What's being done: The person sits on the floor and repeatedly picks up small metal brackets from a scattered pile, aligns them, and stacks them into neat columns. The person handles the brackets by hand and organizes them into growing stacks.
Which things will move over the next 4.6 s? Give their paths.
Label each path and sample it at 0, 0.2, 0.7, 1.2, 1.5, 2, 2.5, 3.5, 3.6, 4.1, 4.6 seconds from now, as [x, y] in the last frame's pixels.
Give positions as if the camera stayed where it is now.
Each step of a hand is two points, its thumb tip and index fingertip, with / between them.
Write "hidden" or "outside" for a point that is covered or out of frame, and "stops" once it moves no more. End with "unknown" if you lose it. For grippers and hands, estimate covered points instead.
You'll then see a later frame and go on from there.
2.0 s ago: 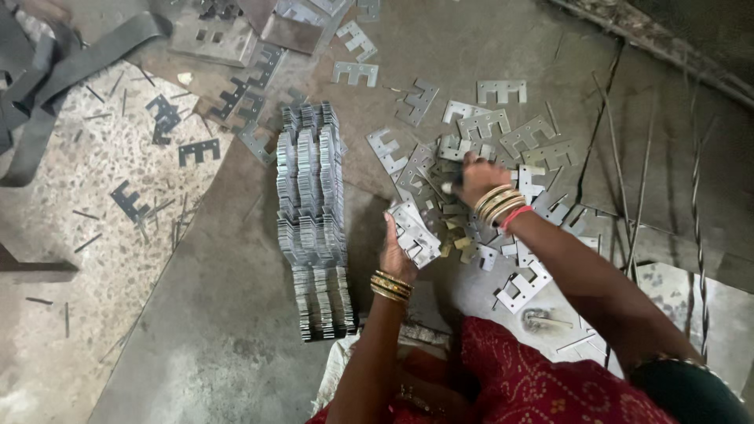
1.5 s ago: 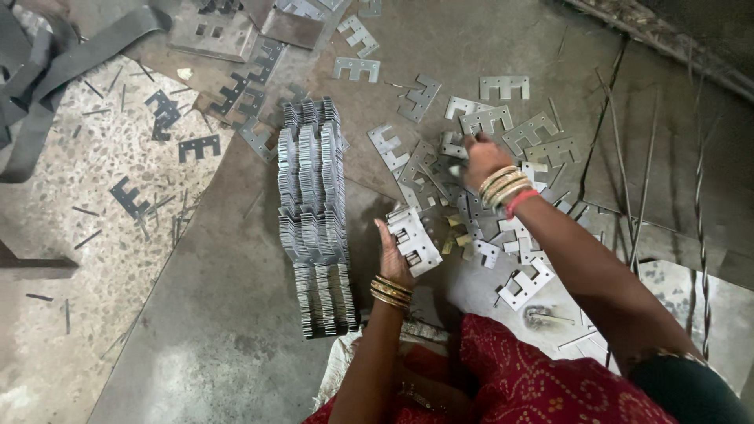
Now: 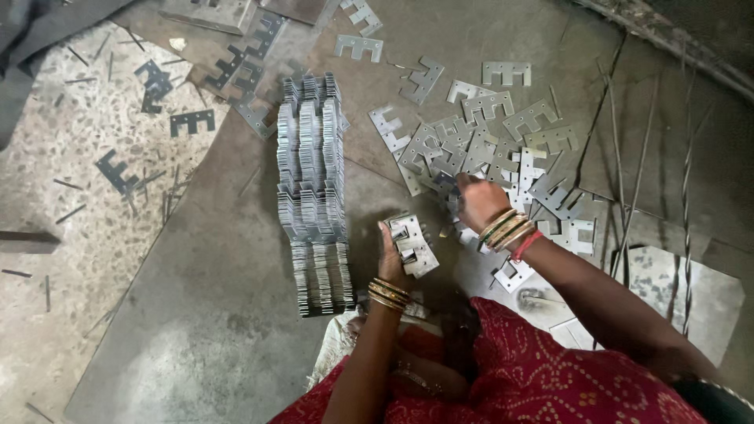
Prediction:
bundle of E-shaped metal plates: [411, 245] [416, 243] [424, 246] [427, 249] [434, 247] [426, 252] [428, 246] [440, 248] [441, 248] [431, 251] [426, 253]
grey E-shaped metal plate: hidden hidden hidden hidden hidden hidden hidden [502, 213] [485, 223] hidden hidden
grey E-shaped metal plate: [449, 192] [441, 222] hidden hidden hidden hidden hidden hidden hidden hidden hidden
left hand: [377, 225]/[412, 219] [376, 223]/[409, 213] [385, 226]/[428, 225] [393, 227]/[430, 225] [394, 228]/[433, 223] [390, 230]/[434, 229] [388, 225]/[426, 219] [418, 222]/[443, 226] [413, 220]/[442, 224] [393, 223]/[438, 225] [388, 225]/[429, 224]
right hand: [465, 201]/[464, 181] [454, 222]/[449, 199] [604, 192]/[607, 181] [555, 200]/[569, 198] [522, 205]/[524, 193] [496, 202]/[513, 192] [551, 239]/[541, 215] [515, 231]/[516, 217] [508, 236]/[504, 221] [556, 209]/[557, 195] [508, 210]/[530, 194]

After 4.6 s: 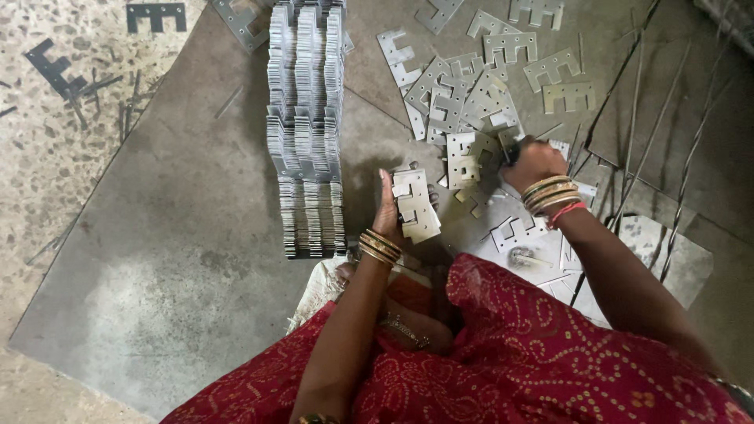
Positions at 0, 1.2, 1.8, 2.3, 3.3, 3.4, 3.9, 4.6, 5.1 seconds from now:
left hand: [378, 171]/[421, 175] [377, 173]/[426, 181] [390, 179]/[420, 184] [392, 180]/[417, 181] [378, 185]/[409, 189] [379, 185]/[408, 189] [382, 185]/[406, 185] [377, 183]/[409, 186] [390, 189]/[413, 190]
right hand: [503, 168]/[527, 154] [480, 160]/[489, 135] [463, 163]/[484, 146] [477, 179]/[484, 156] [469, 161]/[469, 131] [455, 153]/[445, 123] [491, 158]/[473, 139] [491, 169]/[475, 142] [483, 160]/[476, 137]

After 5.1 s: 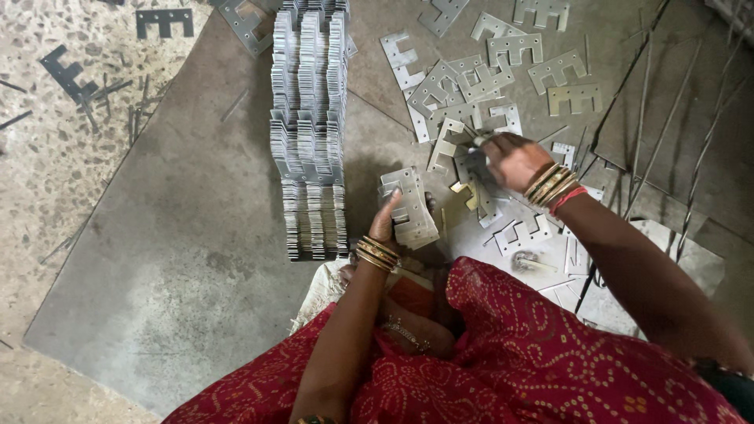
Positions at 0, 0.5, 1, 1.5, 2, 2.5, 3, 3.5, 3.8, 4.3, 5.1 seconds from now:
silver E-shaped metal plate: hidden hidden hidden [453, 125] [453, 125] [463, 154] [440, 174] hidden hidden hidden hidden
silver E-shaped metal plate: [507, 119] [507, 119] [507, 119] [503, 140] [458, 160] hidden hidden hidden hidden hidden hidden
left hand: [396, 190]/[419, 190] [402, 193]/[419, 191] [397, 193]/[420, 190] [384, 189]/[409, 189] [394, 197]/[408, 187] [383, 191]/[410, 190] [397, 198]/[412, 193] [387, 197]/[406, 192] [374, 196]/[403, 192] [380, 194]/[399, 190] [371, 195]/[397, 187]
right hand: [490, 161]/[482, 138] [493, 177]/[487, 148] [473, 162]/[465, 136] [498, 154]/[508, 134] [480, 171]/[476, 148] [476, 169]/[473, 132] [457, 173]/[450, 162] [478, 133]/[464, 103] [499, 114]/[479, 88] [465, 151]/[449, 129] [423, 150]/[440, 133]

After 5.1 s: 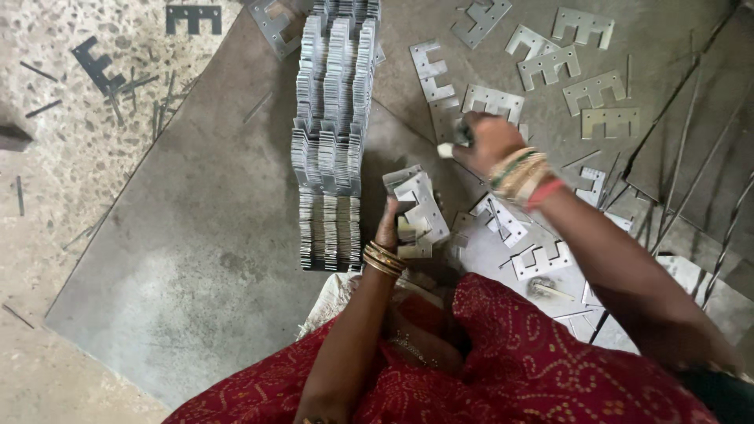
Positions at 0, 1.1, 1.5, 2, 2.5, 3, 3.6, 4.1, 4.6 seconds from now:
bundle of E-shaped metal plates: [416, 212] [416, 213] [420, 213] [415, 216] [414, 213] [409, 218] [421, 222] [418, 227] [422, 218]
yellowish E-shaped metal plate: [610, 122] [610, 122] [610, 122] [610, 122] [610, 122] [595, 129] [445, 196] hidden hidden
grey E-shaped metal plate: [594, 92] [594, 92] [594, 92] [594, 92] [594, 92] [594, 92] [594, 92] [570, 109] [542, 137]
silver E-shaped metal plate: [492, 104] [492, 104] [492, 104] [494, 121] [483, 148] hidden hidden hidden hidden
left hand: [389, 197]/[415, 190] [382, 193]/[425, 189] [391, 197]/[420, 188] [397, 203]/[420, 195] [393, 203]/[418, 191] [382, 204]/[418, 194] [392, 200]/[423, 197] [398, 209]/[425, 210] [402, 204]/[433, 199]
right hand: [446, 155]/[464, 139] [507, 167]/[497, 131] [481, 179]/[466, 161] [481, 146]/[498, 109] [476, 159]/[486, 138] [596, 139]/[613, 104] [511, 172]/[493, 150] [569, 134]/[588, 95] [540, 157]/[556, 122]

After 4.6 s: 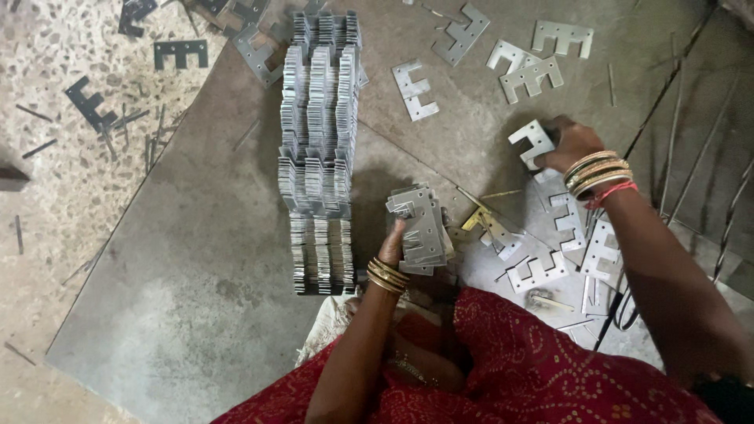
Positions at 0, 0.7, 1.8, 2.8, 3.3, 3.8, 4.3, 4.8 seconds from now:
bundle of E-shaped metal plates: [419, 230] [413, 239] [426, 216] [433, 186] [441, 178] [431, 201] [434, 185] [428, 203]
silver E-shaped metal plate: [509, 57] [509, 57] [404, 258] [414, 240] [446, 266] [437, 197] hidden hidden
left hand: [398, 217]/[429, 209] [389, 229]/[426, 216] [409, 212]/[431, 203] [423, 183]/[438, 176] [430, 175]/[441, 164] [416, 193]/[429, 182] [443, 209]/[438, 166] [455, 190]/[424, 167]
right hand: [533, 162]/[547, 127] [524, 90]/[519, 46] [492, 231]/[504, 213] [442, 271]/[438, 269] [465, 273]/[459, 266] [478, 199]/[470, 193] [444, 213]/[478, 152] [445, 222]/[450, 163]

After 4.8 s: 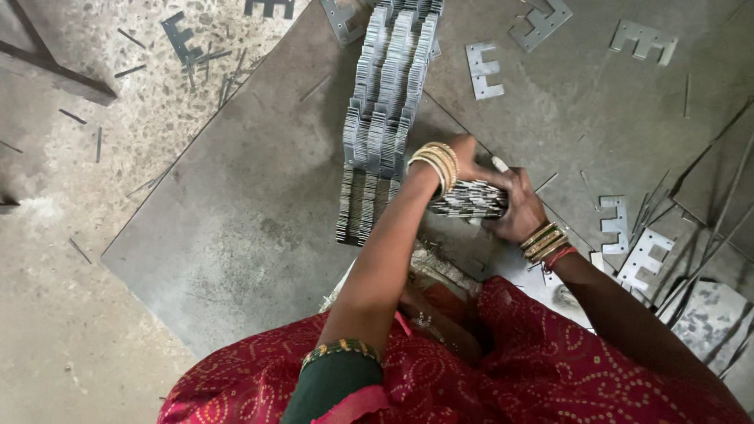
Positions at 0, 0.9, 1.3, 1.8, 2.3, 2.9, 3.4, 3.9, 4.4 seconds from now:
bundle of E-shaped metal plates: [469, 198] [481, 196] [482, 191] [471, 196] [445, 199] [364, 187] [368, 178] [351, 196] [351, 196]
left hand: [501, 188]/[471, 162] [444, 153]/[464, 139] [437, 155]/[461, 143] [470, 195]/[455, 166] [459, 184]/[450, 150] [366, 133]/[359, 113] [370, 121]/[371, 105] [410, 74]/[384, 34] [418, 104]/[395, 59]
right hand: [483, 219]/[501, 161] [471, 226]/[507, 162] [468, 220]/[508, 157] [490, 212]/[492, 171] [482, 214]/[485, 168] [403, 196]/[423, 128] [413, 183]/[423, 142] [460, 177]/[480, 138] [483, 199]/[502, 166]

